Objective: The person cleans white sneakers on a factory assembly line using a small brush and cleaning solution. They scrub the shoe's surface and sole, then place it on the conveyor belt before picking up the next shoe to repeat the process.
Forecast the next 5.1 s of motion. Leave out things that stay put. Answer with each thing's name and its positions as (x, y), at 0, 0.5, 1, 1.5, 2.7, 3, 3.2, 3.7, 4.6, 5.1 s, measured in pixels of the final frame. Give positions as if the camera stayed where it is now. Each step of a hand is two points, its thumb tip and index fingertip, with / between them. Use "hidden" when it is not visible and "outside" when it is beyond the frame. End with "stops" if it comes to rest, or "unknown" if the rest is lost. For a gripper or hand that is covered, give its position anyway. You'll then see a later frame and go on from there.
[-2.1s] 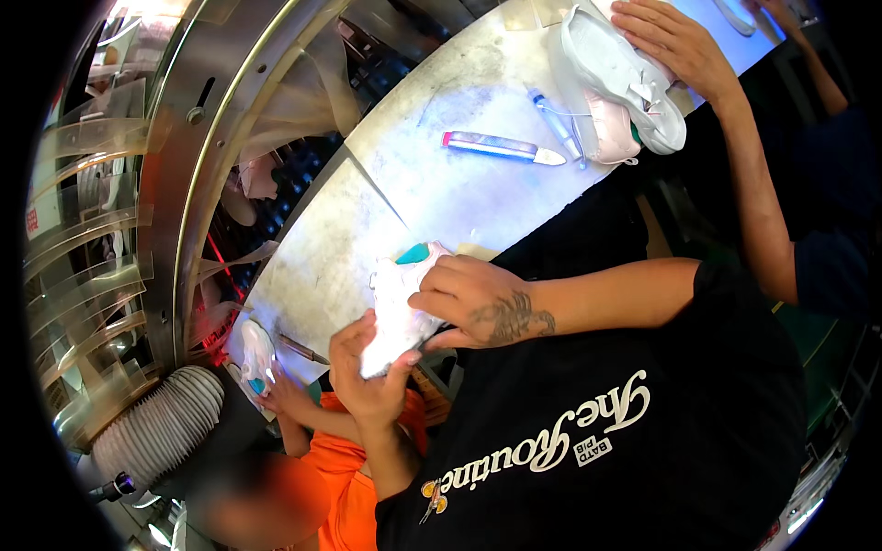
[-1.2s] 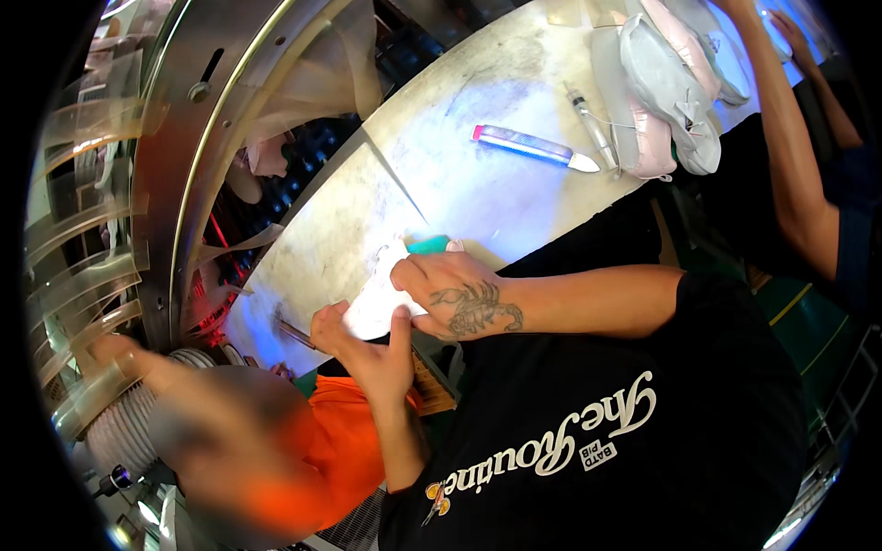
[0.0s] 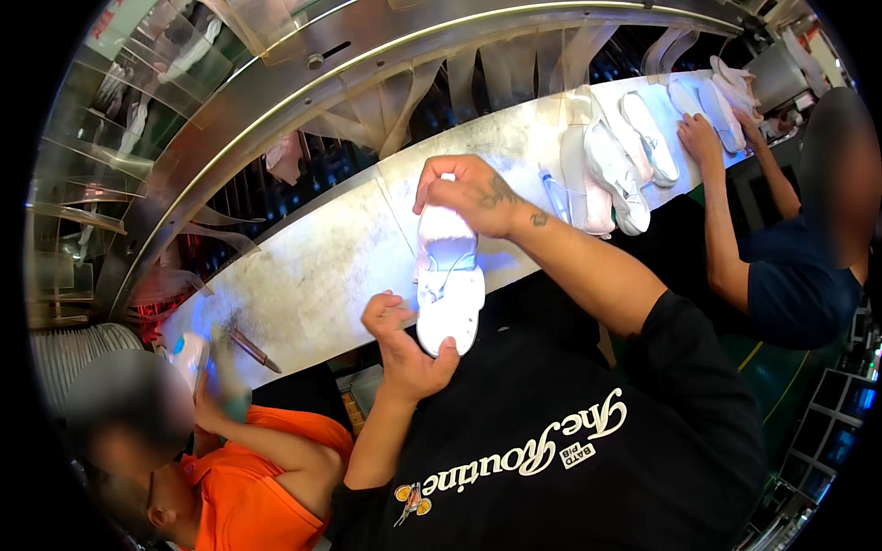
white and pink sneaker with teal last: (448, 269) (438, 285) (434, 297) (425, 303) (422, 262) (430, 272) (441, 282) (453, 306) (455, 322) (469, 319)
left hand: (451, 344)/(401, 305) (447, 362)/(424, 318) (443, 364)/(415, 317) (439, 352)/(422, 316) (443, 319)/(413, 280) (463, 328)/(429, 293) (474, 338)/(428, 302) (481, 349)/(433, 328) (482, 362)/(436, 299) (502, 351)/(467, 290)
right hand: (423, 197)/(420, 207) (399, 228)/(400, 228) (379, 250)/(384, 240) (374, 266)/(379, 253) (454, 310)/(431, 275) (460, 319)/(454, 291) (464, 318)/(467, 295) (484, 329)/(472, 301) (480, 354)/(441, 259) (473, 353)/(434, 256)

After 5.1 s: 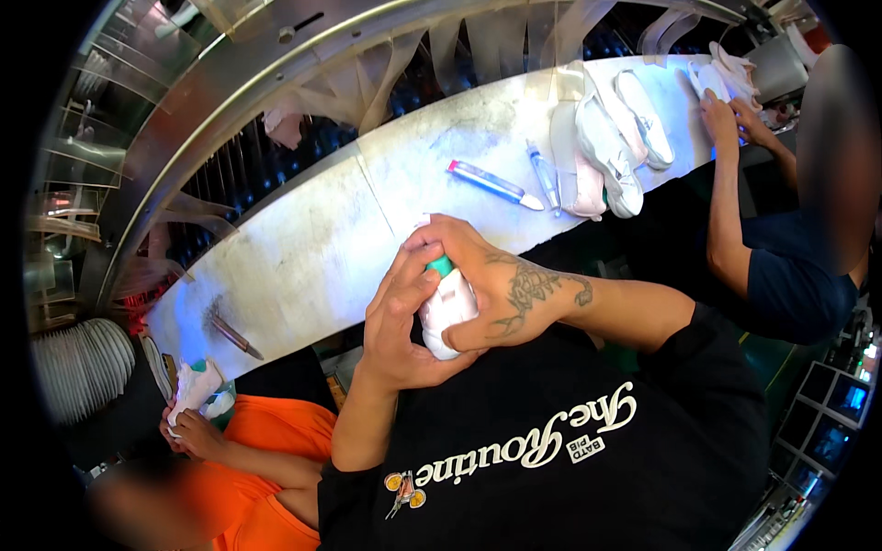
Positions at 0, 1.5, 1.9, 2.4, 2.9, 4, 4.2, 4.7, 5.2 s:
white and pink sneaker with teal last: (446, 303) (383, 317) (351, 315) (355, 307) (359, 313) (381, 304) (396, 304) (388, 300) (429, 281)
left hand: (483, 336)/(442, 273) (417, 371)/(381, 326) (376, 364)/(335, 319) (381, 350)/(345, 317) (381, 359)/(349, 335) (418, 341)/(347, 305) (440, 340)/(374, 292) (420, 330)/(351, 297) (431, 280)/(387, 221)
right hand: (453, 339)/(410, 237) (424, 328)/(413, 301) (390, 332)/(377, 314) (393, 339)/(379, 287) (391, 343)/(367, 274) (400, 339)/(388, 253) (406, 348)/(394, 252) (405, 347)/(394, 231) (447, 296)/(418, 206)

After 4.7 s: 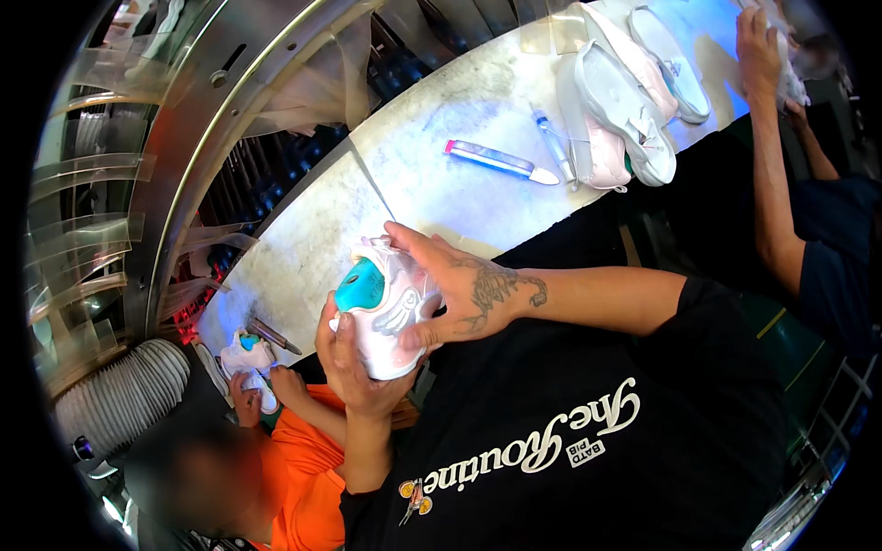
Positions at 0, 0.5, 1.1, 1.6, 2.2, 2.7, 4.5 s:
white and pink sneaker with teal last: (387, 306) (430, 280) (403, 226) (400, 238) (413, 239) (410, 235) (425, 236)
blue pen-shaped tool with pink end: (500, 161) (500, 161) (441, 170) (428, 216) (471, 181) (423, 211) (458, 153)
left hand: (427, 330)/(343, 315) (433, 277)/(383, 219) (427, 258)/(377, 206) (422, 263)/(380, 209) (416, 265)/(388, 226) (408, 262)/(386, 225) (436, 258)/(388, 200)
right hand: (408, 351)/(393, 228) (447, 297)/(408, 203) (415, 136)/(426, 137) (395, 191)/(414, 203) (451, 140)/(471, 156) (417, 264)/(412, 178) (422, 104)/(443, 144)

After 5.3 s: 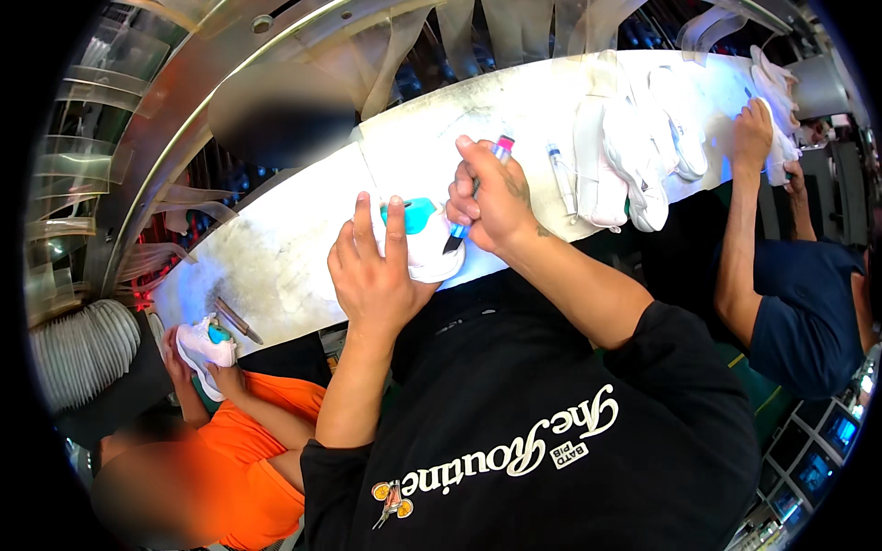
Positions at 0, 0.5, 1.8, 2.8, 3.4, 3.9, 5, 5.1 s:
white and pink sneaker with teal last: (422, 245) (423, 251) (373, 312) (418, 238) (398, 278) (369, 276) (331, 299) (330, 295)
blue pen-shaped tool with pink end: (477, 193) (470, 235) (477, 190) stops
left hand: (436, 255)/(395, 197) (441, 257)/(394, 200) (406, 316)/(321, 268) (462, 264)/(423, 199) (386, 350)/(361, 216) (340, 320)/(336, 219) (324, 333)/(310, 288) (326, 331)/(307, 288)
right hand: (457, 143)/(468, 173) (451, 196)/(462, 219) (411, 365)/(315, 264) (439, 274)/(453, 191) (416, 319)/(396, 198) (389, 327)/(374, 198) (362, 348)/(329, 242) (362, 345)/(338, 234)

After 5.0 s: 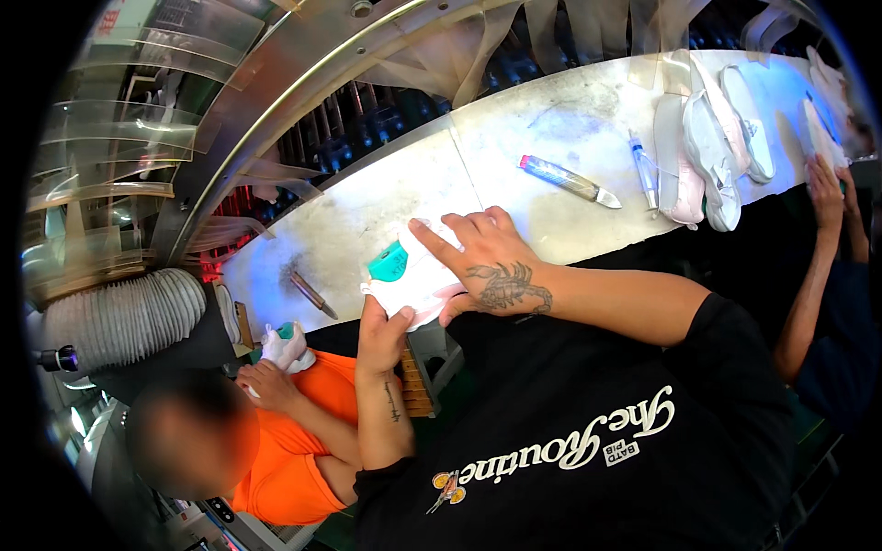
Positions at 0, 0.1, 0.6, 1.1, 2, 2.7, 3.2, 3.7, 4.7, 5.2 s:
white and pink sneaker with teal last: (418, 275) (417, 272) (420, 265) (417, 262) (423, 255) (413, 198) (418, 195) (473, 217) hidden hidden
left hand: (407, 309)/(395, 265) (408, 307)/(392, 265) (427, 288)/(386, 258) (426, 284)/(383, 257) (393, 273)/(369, 245) (391, 219)/(382, 216) (370, 222)/(384, 209) (464, 264)/(440, 226) (487, 222)/(471, 204) (499, 49)/(488, 51)
right hand: (445, 325)/(422, 220) (445, 322)/(431, 213) (448, 302)/(451, 222) (440, 295)/(448, 219) (491, 233)/(487, 179) (570, 194)/(572, 166) (570, 192)/(576, 152) (483, 279)/(498, 197) outside outside

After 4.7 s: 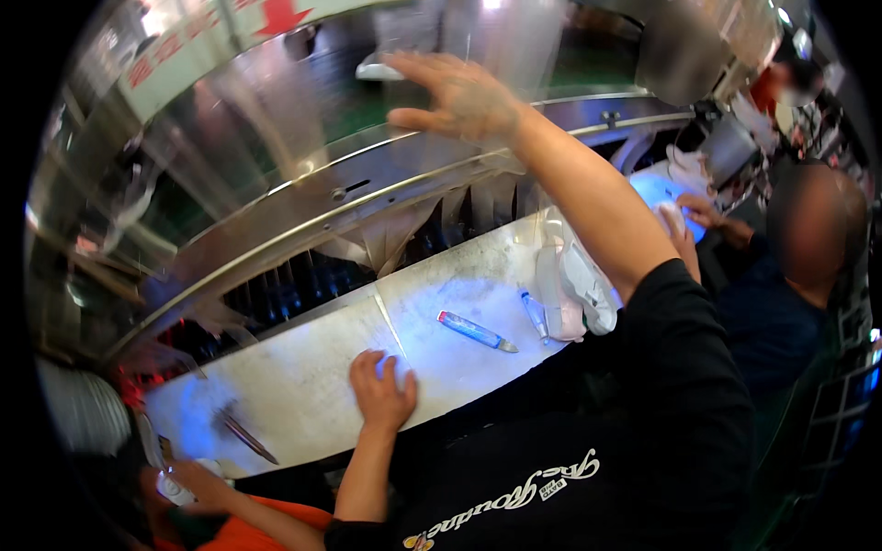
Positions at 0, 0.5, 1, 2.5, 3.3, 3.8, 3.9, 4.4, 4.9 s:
white shoe sole: (382, 66) (395, 86) (369, 83) (444, 375) (420, 403) (425, 402) (424, 403) (426, 398) (423, 395)
left hand: (410, 373)/(396, 359) (409, 222)/(399, 223) (392, 231)/(379, 227) (387, 374)/(383, 365) (393, 379)/(392, 376) (392, 389)/(392, 385) (392, 389)/(393, 384) (389, 386)/(391, 381) (380, 379)/(380, 368)
right hand: (397, 122)/(402, 62) (396, 120)/(421, 84) (384, 102)/(402, 77) (447, 372)/(441, 360) (405, 391)/(406, 382) (410, 389)/(409, 382) (409, 389)/(409, 382) (406, 388)/(405, 379) (411, 379)/(409, 374)

